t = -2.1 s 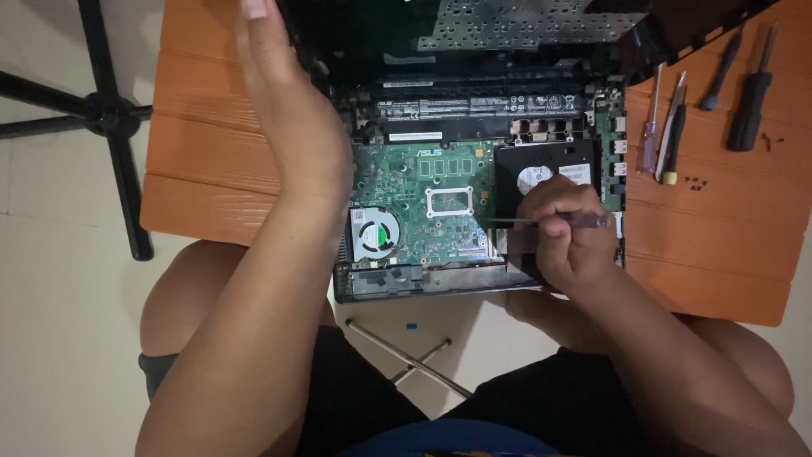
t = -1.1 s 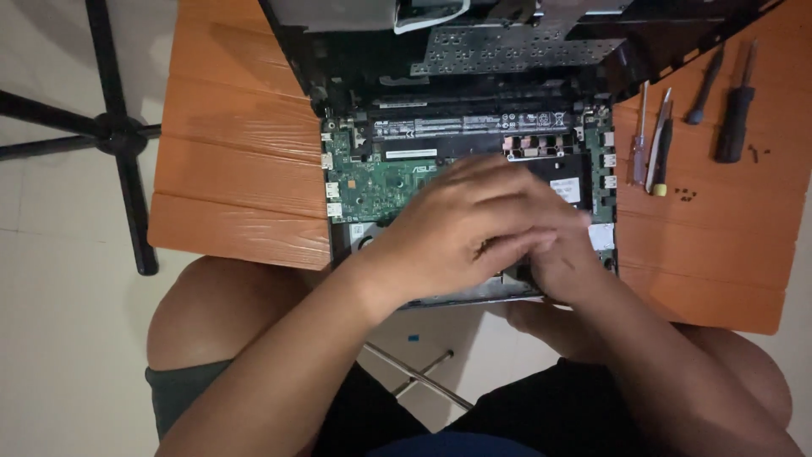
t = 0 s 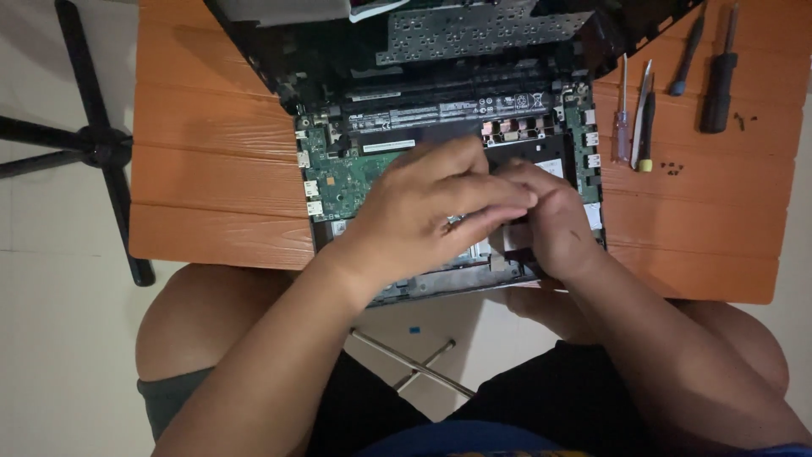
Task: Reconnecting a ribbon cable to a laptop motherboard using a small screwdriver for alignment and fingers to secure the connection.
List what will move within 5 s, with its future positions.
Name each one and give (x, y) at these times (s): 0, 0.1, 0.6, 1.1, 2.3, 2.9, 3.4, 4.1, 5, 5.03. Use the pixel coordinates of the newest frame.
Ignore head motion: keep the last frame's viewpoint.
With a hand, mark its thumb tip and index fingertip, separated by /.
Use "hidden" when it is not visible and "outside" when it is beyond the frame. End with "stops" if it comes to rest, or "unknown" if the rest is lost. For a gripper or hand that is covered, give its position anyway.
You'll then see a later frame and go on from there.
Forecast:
small screwdriver with translucent purple handle: hidden hidden (499, 200) (498, 208) hidden hidden hidden hidden (498, 218) (498, 218)
left hand: (512, 214)/(526, 196) (518, 209)/(523, 199) (515, 216)/(543, 194) (520, 221)/(549, 197) (503, 213)/(544, 193) (503, 205)/(544, 188) (514, 217)/(552, 190) (527, 224)/(535, 207) (533, 236)/(506, 205) (531, 233)/(510, 204)
right hand: (557, 198)/(486, 203) (493, 219)/(497, 221) (490, 216)/(476, 195) (500, 209)/(482, 206) (513, 206)/(487, 209) (520, 209)/(501, 217) (519, 207)/(493, 215) (523, 205)/(487, 217) (489, 224)/(486, 225) (492, 223)/(482, 218)

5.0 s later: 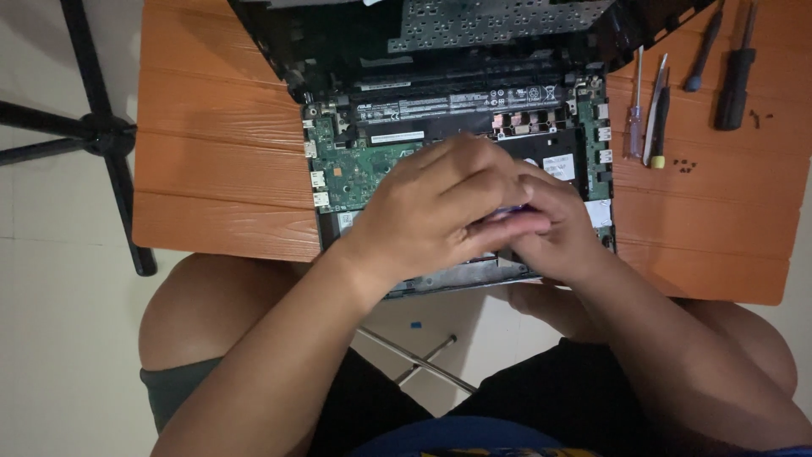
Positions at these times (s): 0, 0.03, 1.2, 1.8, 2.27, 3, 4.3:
left hand: (541, 230)/(514, 198) (539, 227)/(519, 197) (532, 216)/(543, 201) (536, 219)/(542, 197) (530, 221)/(546, 201) (526, 211)/(536, 195) (526, 212)/(538, 187)
right hand: (495, 218)/(492, 219) (498, 217)/(488, 213) (515, 218)/(503, 196) (514, 223)/(518, 197) (507, 216)/(511, 199) (520, 215)/(498, 196) (519, 217)/(510, 207)

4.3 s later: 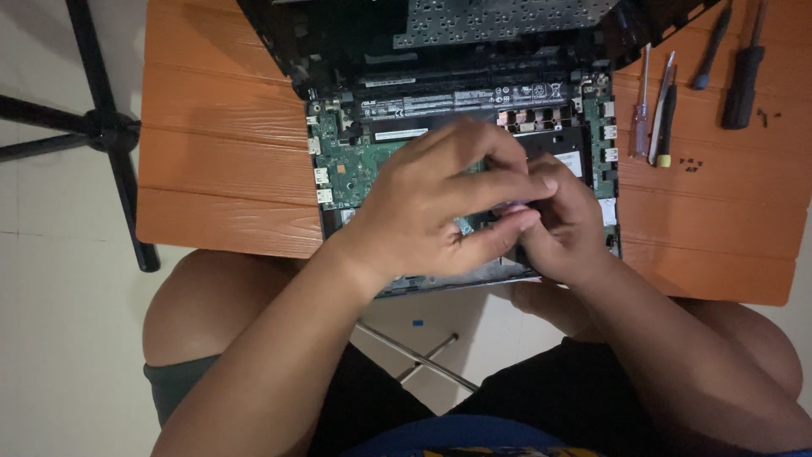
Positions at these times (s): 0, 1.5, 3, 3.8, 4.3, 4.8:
small screwdriver with translucent purple handle: (505, 208) hidden (573, 143) (550, 146) (528, 160) (559, 173)
left hand: (532, 210)/(545, 185) (534, 219)/(553, 186) (449, 104)/(469, 99) (515, 224)/(520, 240) (563, 305)/(518, 312) (547, 315)/(533, 324)
right hand: (524, 215)/(515, 205) (513, 209)/(520, 203) (583, 138)/(563, 140) (573, 151)/(561, 134) (537, 168)/(523, 157) (564, 193)/(564, 171)

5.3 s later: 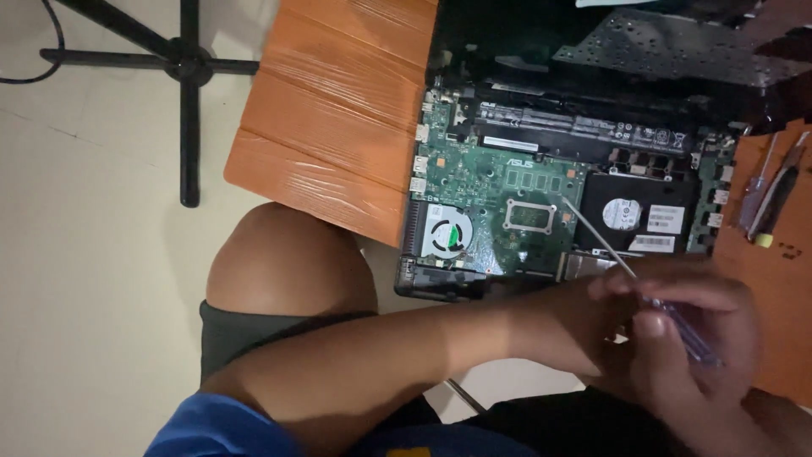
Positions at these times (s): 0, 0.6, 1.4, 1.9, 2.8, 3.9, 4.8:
small screwdriver with translucent purple handle: (647, 289) (661, 276) (578, 308) (568, 321) (557, 286) (571, 291) (568, 291)
left hand: (660, 388)/(699, 360) (625, 417)/(637, 393) (593, 441)/(616, 379) (586, 435)/(613, 371) (586, 450)/(605, 359) (584, 443)/(593, 373) (583, 442)/(607, 374)
right hand: (647, 310)/(651, 291) (652, 280)/(658, 277) (589, 330)/(571, 302) (567, 339)/(553, 312) (562, 308)/(555, 287) (567, 296)/(558, 286) (554, 289)/(534, 271)

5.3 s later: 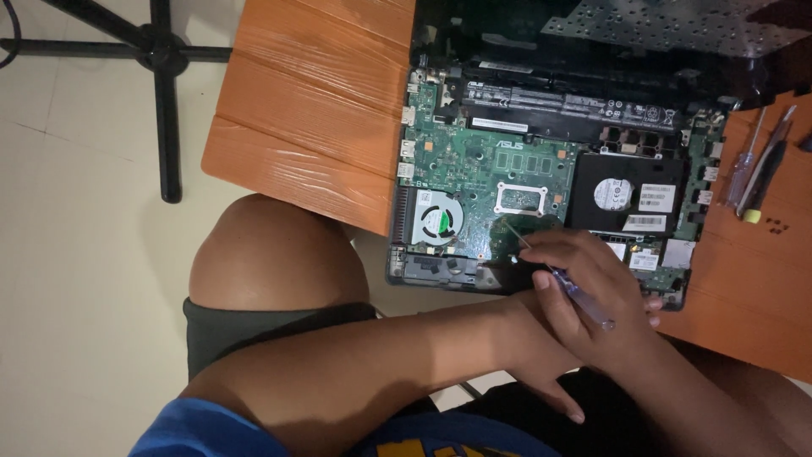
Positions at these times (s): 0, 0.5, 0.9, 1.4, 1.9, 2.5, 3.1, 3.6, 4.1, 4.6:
small screwdriver with translucent purple handle: (560, 275) (558, 275) (558, 277) (595, 263) (588, 255) (589, 254) (592, 256) (580, 263) (575, 273) (626, 236)
left hand: (577, 421)/(601, 361) (575, 419)/(591, 357) (576, 417)/(596, 355) (577, 412)/(578, 354) (572, 405)/(600, 362) (571, 402)/(608, 364) (572, 401)/(604, 366) (571, 398)/(595, 354) (563, 400)/(601, 352) (598, 412)/(624, 366)
right hand: (542, 273)/(525, 257) (541, 273)/(524, 255) (540, 275)/(524, 257) (578, 251)/(560, 250) (573, 252)/(552, 239) (575, 251)/(556, 237) (576, 254)/(556, 241) (559, 260)/(543, 249) (557, 272)/(542, 248) (604, 242)/(597, 217)

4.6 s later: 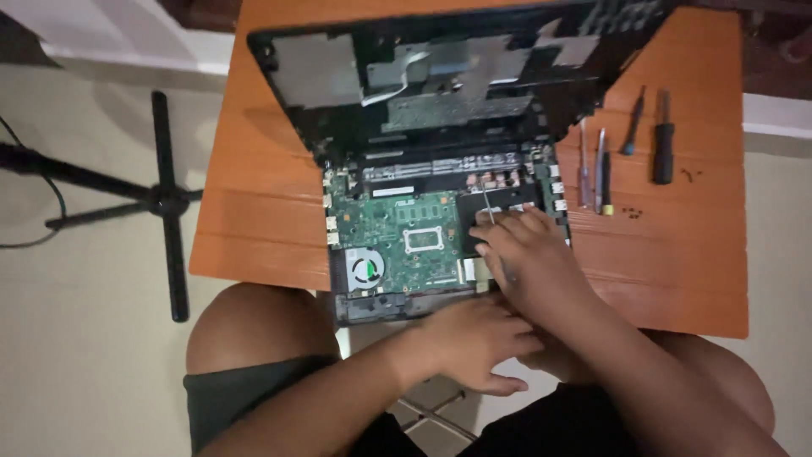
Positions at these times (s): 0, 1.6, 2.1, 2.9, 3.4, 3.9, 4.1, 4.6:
small screwdriver with translucent purple handle: (496, 241) hidden (514, 235) (537, 227) (500, 246) (478, 269) (486, 266) (486, 260)
right hand: (484, 249)/(472, 233) (487, 259)/(484, 231) (495, 249)/(503, 191) (532, 214)/(523, 219) (483, 251)/(483, 240) (469, 281)/(481, 255) (472, 273)/(492, 239) (482, 267)/(496, 222)

